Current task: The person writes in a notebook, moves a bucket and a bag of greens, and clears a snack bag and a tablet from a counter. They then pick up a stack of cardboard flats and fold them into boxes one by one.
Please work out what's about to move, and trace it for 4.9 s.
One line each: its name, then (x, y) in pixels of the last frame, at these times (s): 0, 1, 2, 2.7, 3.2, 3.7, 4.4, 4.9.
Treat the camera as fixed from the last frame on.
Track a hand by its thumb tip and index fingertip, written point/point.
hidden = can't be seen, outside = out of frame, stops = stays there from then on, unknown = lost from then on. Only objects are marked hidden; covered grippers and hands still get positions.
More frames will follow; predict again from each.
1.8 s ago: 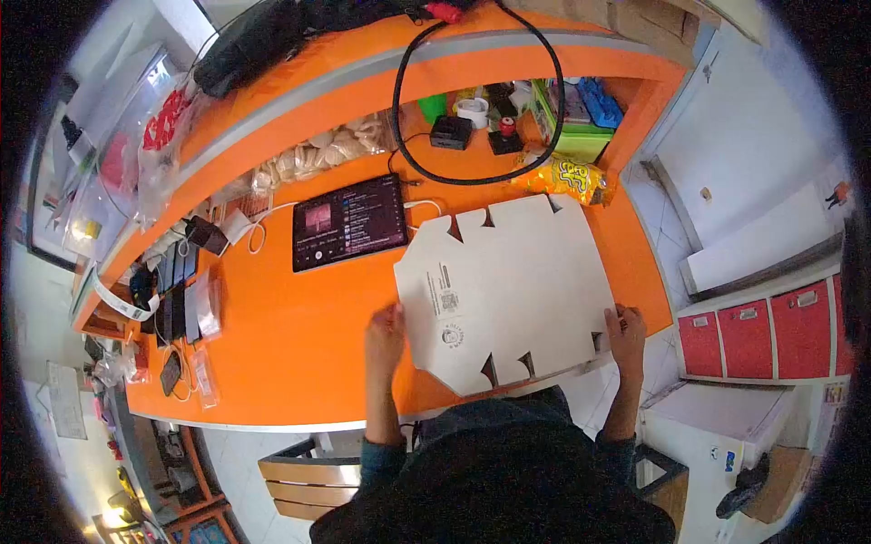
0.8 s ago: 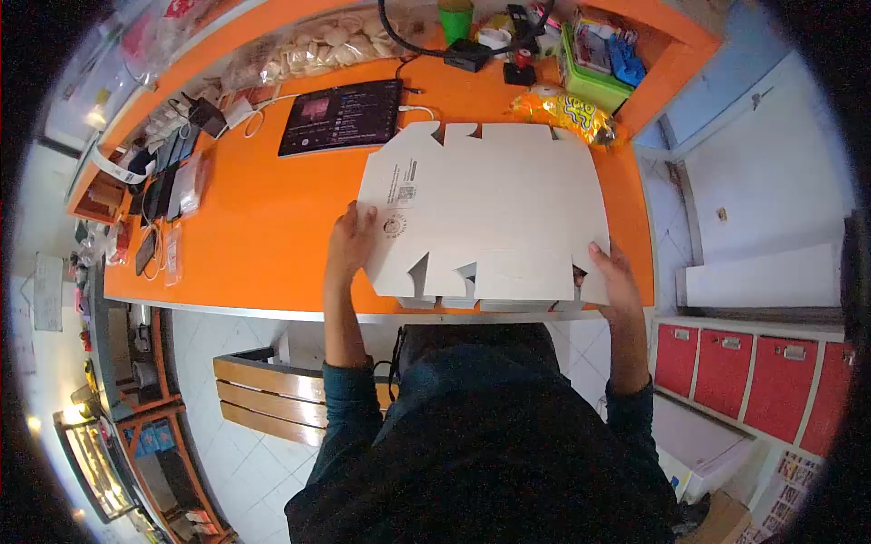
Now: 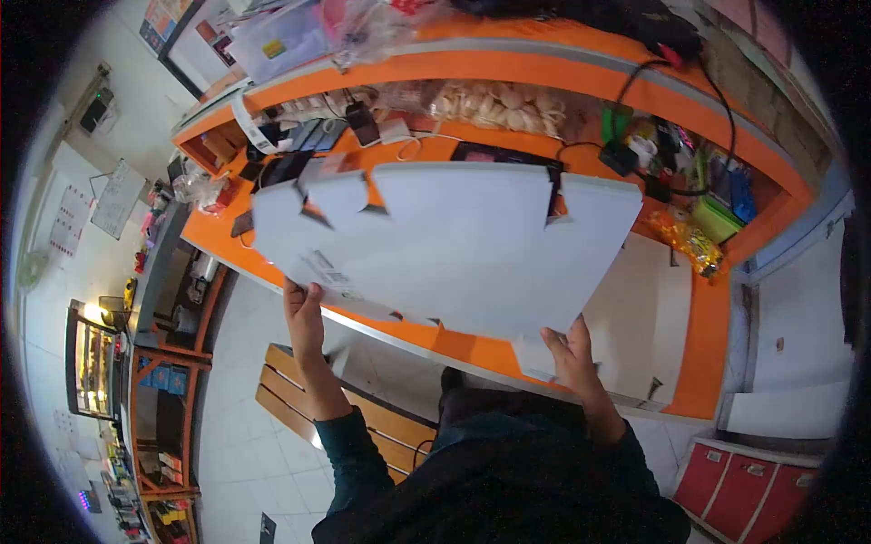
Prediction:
thin bunch of white cardboard flats: (449, 248) (340, 233) (331, 406) (397, 424) (396, 423) (398, 424) (393, 425) (389, 426)
left hand: (312, 285)/(304, 263) (256, 217)/(237, 187) (306, 383)/(310, 357) (384, 396)/(400, 373) (383, 395)/(398, 370) (400, 382)/(402, 372) (382, 391)/(389, 378) (382, 403)/(383, 402)
right hand: (543, 331)/(552, 299) (417, 226)/(440, 190) (388, 403)/(399, 389) (448, 410)/(456, 388) (447, 415)/(447, 391) (438, 402)/(441, 387) (438, 409)/(439, 394) (432, 421)/(432, 419)

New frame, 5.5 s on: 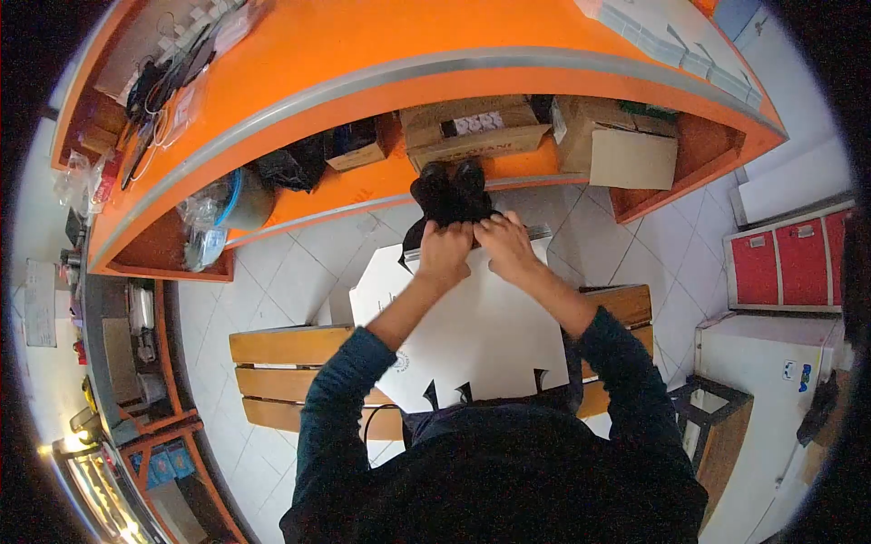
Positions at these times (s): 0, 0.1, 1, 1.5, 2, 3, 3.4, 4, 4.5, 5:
thin bunch of white cardboard flats: (470, 329) (467, 334) (468, 325) (467, 315) (481, 274) (491, 320) (491, 325) (502, 334) (509, 344) (506, 329)
left hand: (462, 265)/(466, 239) (470, 272)/(470, 260) (420, 272)/(420, 248) (424, 259)/(408, 247) (436, 313)/(419, 302) (416, 288)/(421, 249) (418, 298)/(414, 269) (434, 304)/(420, 285) (461, 317)/(460, 309) (448, 291)/(439, 284)
right hand: (490, 255)/(484, 241) (490, 267)/(485, 259) (533, 250)/(524, 228) (520, 272)/(550, 221) (494, 188)/(514, 162) (476, 276)/(455, 232) (479, 283)/(459, 249) (474, 286)/(468, 279) (483, 318)/(479, 306) (516, 264)/(499, 239)

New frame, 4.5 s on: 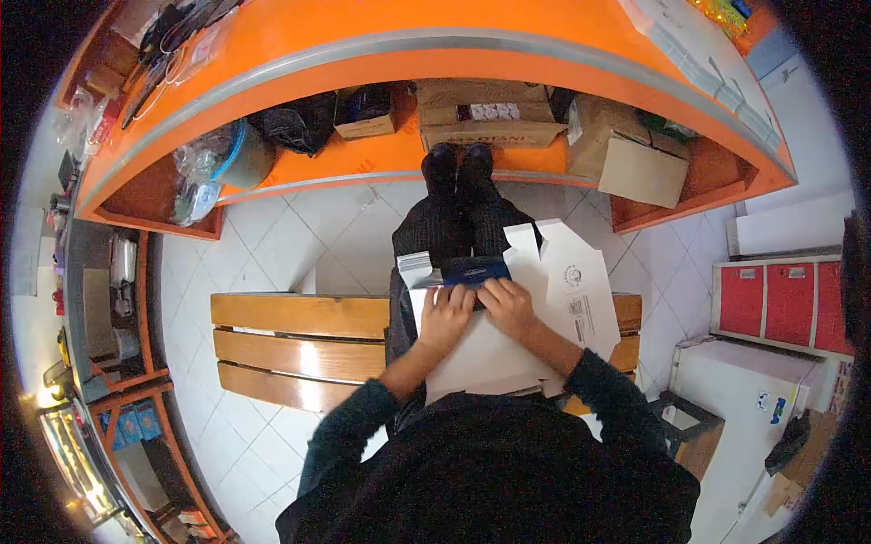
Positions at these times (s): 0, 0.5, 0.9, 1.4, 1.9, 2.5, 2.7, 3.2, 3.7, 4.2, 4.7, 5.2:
thin bunch of white cardboard flats: (509, 333) (507, 318) (501, 328) (500, 330) (505, 270) (501, 255) (480, 261) (471, 280) (467, 298) (459, 298) (462, 308) (459, 284)
left hand: (464, 300)/(464, 292) (455, 272)/(447, 263) (451, 282)/(448, 271) (464, 309)/(449, 282) (432, 277)/(418, 252) (476, 181)/(468, 148) (475, 186)/(471, 155) (447, 210)/(456, 177) (439, 218)/(440, 206) (432, 228)/(426, 212) (451, 258)/(438, 220) (448, 211)/(440, 208)
right hand: (485, 304)/(483, 291) (524, 255)/(510, 228) (521, 289)/(521, 277) (518, 320)/(522, 281) (590, 288)/(589, 281) (491, 217)/(497, 170) (510, 195)/(534, 163) (516, 209)/(502, 186) (512, 213)/(507, 204) (484, 225)/(481, 219) (469, 255)/(477, 222) (463, 200)/(466, 197)

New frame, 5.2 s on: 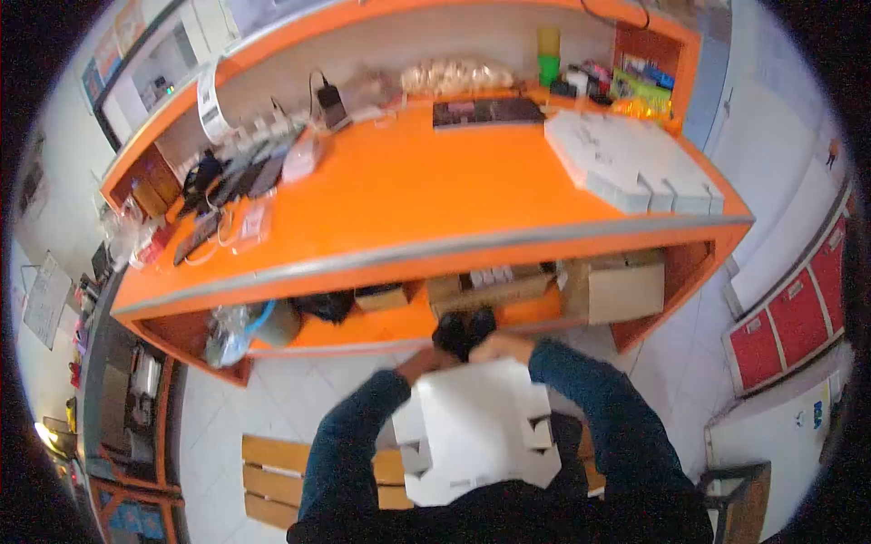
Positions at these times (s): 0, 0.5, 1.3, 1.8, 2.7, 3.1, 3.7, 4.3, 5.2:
thin bunch of white cardboard flats: (474, 430) (480, 440) (479, 441) (478, 439) (470, 431) (488, 459) (480, 457) (474, 443) (478, 451)
left hand: (458, 371)/(451, 369) (466, 374)/(458, 383) (466, 373)/(459, 379) (449, 404)/(448, 368) (442, 380)/(436, 373) (463, 489)/(466, 463) (457, 489)/(460, 474) (438, 394)/(439, 386) (456, 485)/(462, 469)
right hand: (469, 361)/(472, 358) (476, 377)/(485, 377) (473, 364)/(487, 379) (498, 392)/(484, 366) (482, 480)/(479, 442) (487, 490)/(479, 469) (508, 477)/(507, 469) (489, 386)/(479, 376) (509, 469)/(498, 457)

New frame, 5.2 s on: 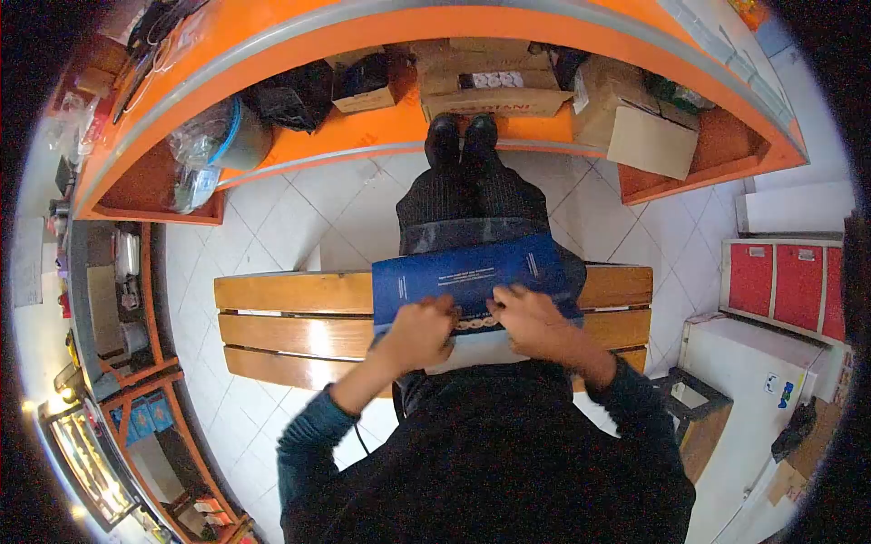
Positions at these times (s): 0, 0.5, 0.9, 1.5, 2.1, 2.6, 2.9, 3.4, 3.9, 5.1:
thin bunch of white cardboard flats: (474, 288) (465, 273) (470, 293) (466, 273) (462, 253) (465, 255) (457, 239) (488, 237) (501, 235) (501, 235)
thick stack of white cardboard flats: (728, 54) (728, 54) (728, 54) (728, 54) (728, 54) (728, 54) (728, 54) (728, 54) (708, 15) outside
left hand: (442, 332)/(451, 310) (437, 197)/(438, 174) (455, 342)/(462, 317) (439, 203)/(443, 176) (385, 176)/(359, 162) (419, 152)/(393, 134) (382, 173)/(373, 171) (396, 287)/(399, 280) outside outside
right hand: (509, 317)/(496, 299) (481, 194)/(466, 173) (501, 334)/(491, 311) (477, 195)/(463, 174) (517, 160)/(532, 125) (488, 141)/(488, 136) (495, 134)/(507, 109) (510, 220)/(517, 166) (798, 96)/(800, 107) outside

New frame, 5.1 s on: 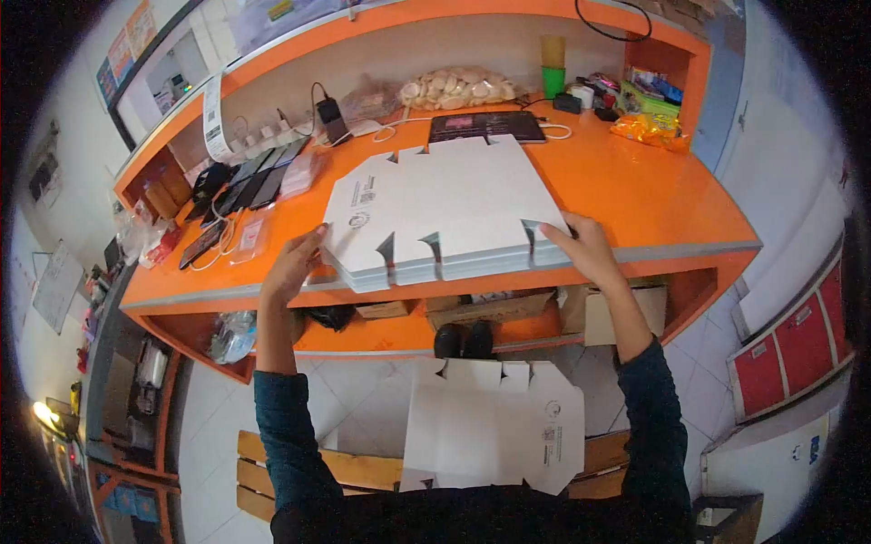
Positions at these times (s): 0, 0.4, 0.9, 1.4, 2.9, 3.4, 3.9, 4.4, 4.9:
thick stack of white cardboard flats: (438, 207) (362, 211) (352, 218) stops
white and blue cardboard box flat: hidden hidden hidden (468, 436) (493, 441) (481, 420) (494, 398) (513, 453) (498, 415)
left hand: (320, 227)/(331, 233) (267, 232)/(275, 235) (298, 326)/(287, 302) (402, 494)/(406, 484) (459, 472)/(477, 447) (458, 481)/(486, 467) (423, 434)/(402, 402) (484, 527)/(459, 475) (491, 470)/(483, 427)
right hand: (546, 226)/(550, 228) (432, 245)/(449, 233) (403, 296)/(419, 247) (444, 502)/(434, 484) (537, 441)/(550, 418) (490, 472)/(499, 442) (513, 474)/(527, 448) (518, 455)/(506, 420) (495, 443)/(488, 417)

